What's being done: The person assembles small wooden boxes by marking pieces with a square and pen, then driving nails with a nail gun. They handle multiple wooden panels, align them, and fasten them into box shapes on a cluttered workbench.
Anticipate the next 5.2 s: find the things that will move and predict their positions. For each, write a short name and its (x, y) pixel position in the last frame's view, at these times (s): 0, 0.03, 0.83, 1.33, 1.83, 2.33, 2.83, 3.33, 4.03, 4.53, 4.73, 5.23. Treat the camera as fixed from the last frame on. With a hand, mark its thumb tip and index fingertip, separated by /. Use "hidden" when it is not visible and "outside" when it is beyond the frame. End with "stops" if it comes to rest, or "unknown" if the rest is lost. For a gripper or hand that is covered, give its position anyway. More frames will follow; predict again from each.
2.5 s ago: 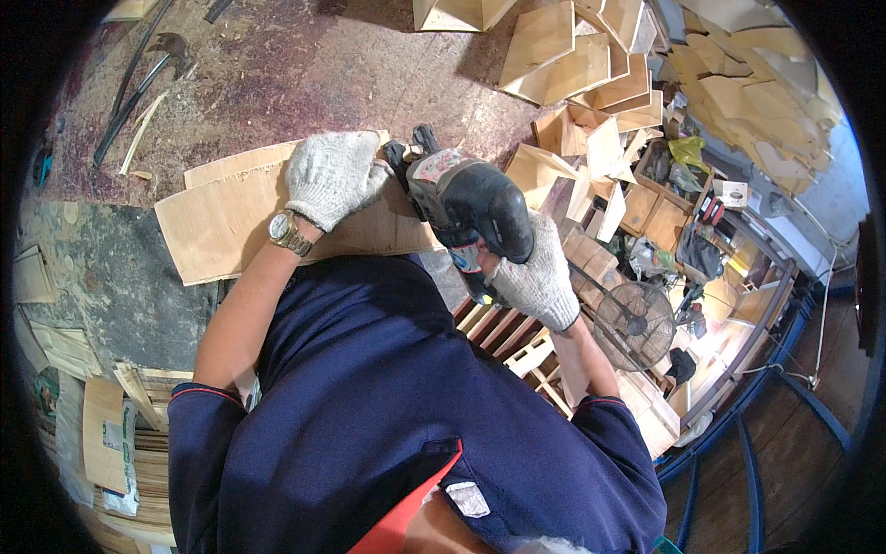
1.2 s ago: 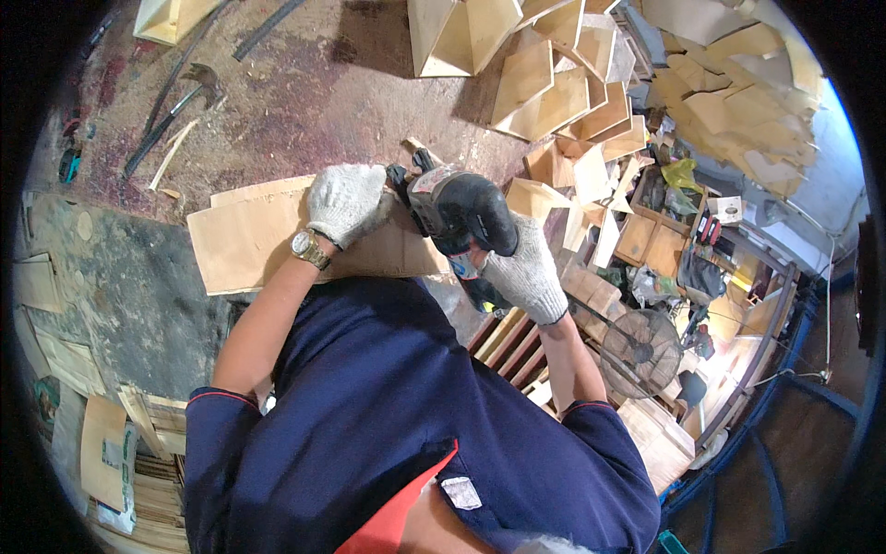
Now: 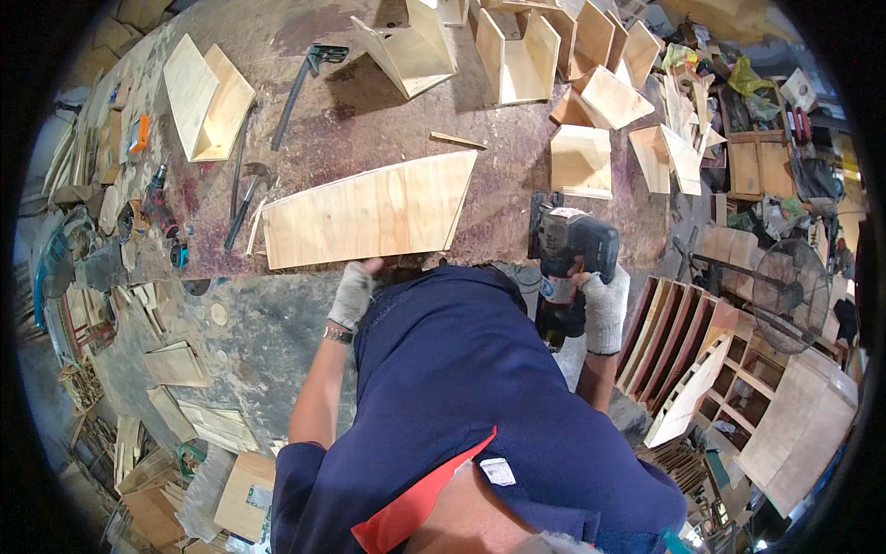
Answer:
electric jigsaw: (568, 256) (568, 251) (573, 252) (534, 236) (524, 217) (525, 216) (517, 214) (513, 212) (504, 208) (496, 206) (494, 207) (487, 209)
long tapered plywood box: (371, 212) (371, 212) (409, 137) (409, 143) (413, 147) (415, 148) (415, 148) (417, 147) (414, 137) (412, 127) stops
left hand: (372, 250)/(379, 254) (360, 245)/(373, 246) (355, 115)/(368, 127) (400, 142)/(388, 148) (401, 143)/(384, 156) (402, 144)/(382, 156) (403, 142)/(383, 157) (405, 141)/(385, 159) (405, 138)/(391, 147) stops
right hand: (581, 272)/(579, 260) (579, 271)/(577, 259) (598, 286)/(592, 268) (579, 267)/(571, 242) (560, 246)/(558, 221) (559, 243)/(558, 221) (552, 238)/(550, 218) (549, 235)/(548, 216) (544, 228)/(539, 209) (539, 222)/(531, 204) (536, 223)/(528, 203) (530, 228)/(525, 208)

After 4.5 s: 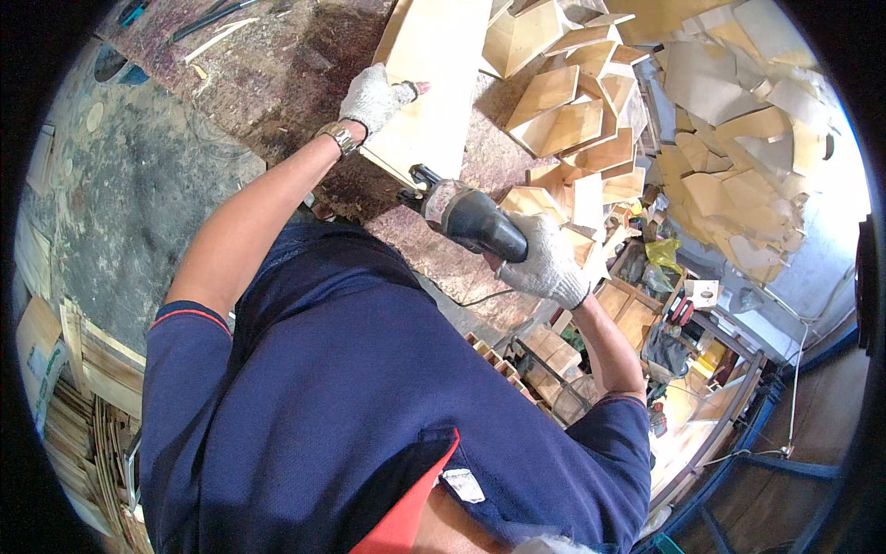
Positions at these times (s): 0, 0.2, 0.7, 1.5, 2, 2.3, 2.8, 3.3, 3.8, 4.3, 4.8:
electric jigsaw: (464, 216) (462, 215) (457, 213) (451, 210) (449, 207) (446, 204) (442, 200) (437, 194) (436, 194) (432, 190) (428, 185)
left hand: (425, 91)/(391, 86) (427, 89)/(392, 84) (429, 90)/(394, 88) (430, 90)/(397, 90) (429, 91)/(397, 88) (432, 90)/(395, 89) (433, 89)/(399, 92) (435, 90)/(400, 94) (446, 72)/(412, 76) stops
right hand: (493, 258)/(494, 237) (490, 257)/(492, 235) (485, 258)/(488, 237) (480, 255)/(485, 234) (478, 253)/(482, 229) (477, 249)/(483, 227) (474, 244)/(480, 225) (470, 240)/(473, 218) (470, 239)/(475, 218) (468, 236)/(473, 216) (461, 232)/(467, 209)

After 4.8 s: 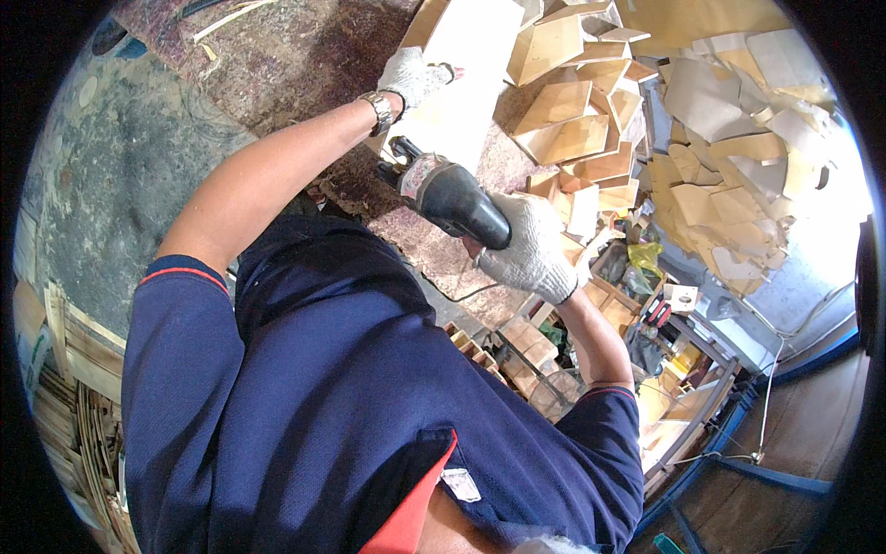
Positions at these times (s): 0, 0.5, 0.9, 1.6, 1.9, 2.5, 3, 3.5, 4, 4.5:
electric jigsaw: (444, 195) (440, 191) (436, 189) (430, 184) (428, 181) (430, 181) (433, 188) (476, 271) (504, 317) (480, 301)
long tapered plywood box: (457, 83) (458, 81) (458, 79) (458, 79) (456, 76) (457, 73) (449, 75) (442, 85) stops
thin plywood offcut strip: hidden hidden hidden hidden hidden hidden hidden (334, 155) (334, 160) (295, 81)
left hand: (461, 74)/(432, 74) (465, 75)/(425, 74) (466, 74)/(429, 74) (468, 74)/(438, 75) (463, 76)/(426, 76) (460, 74)/(435, 74) (440, 69)/(427, 63) (399, 58)/(380, 55) (304, 167)/(329, 135) (288, 110)/(281, 72)
right hand: (474, 243)/(480, 221) (472, 242)/(478, 220) (466, 239)/(469, 215) (462, 235)/(471, 213) (457, 236)/(459, 204) (443, 238)/(450, 211) (410, 230)/(419, 192) (444, 307)/(455, 271) (481, 324)/(479, 322) (479, 329)/(479, 316)

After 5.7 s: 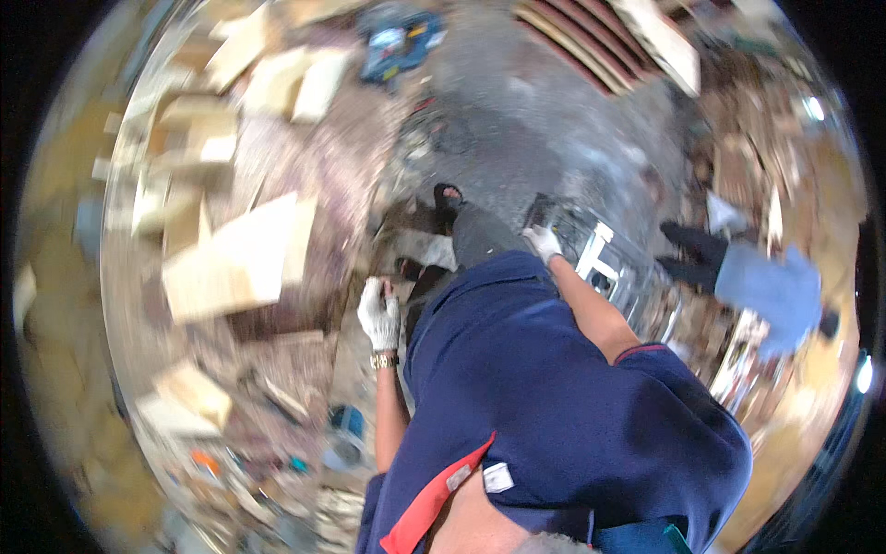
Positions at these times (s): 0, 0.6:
left hand: (386, 283)/(384, 288) (509, 144)/(506, 143)
right hand: (523, 234)/(525, 232) (544, 224)/(541, 234)

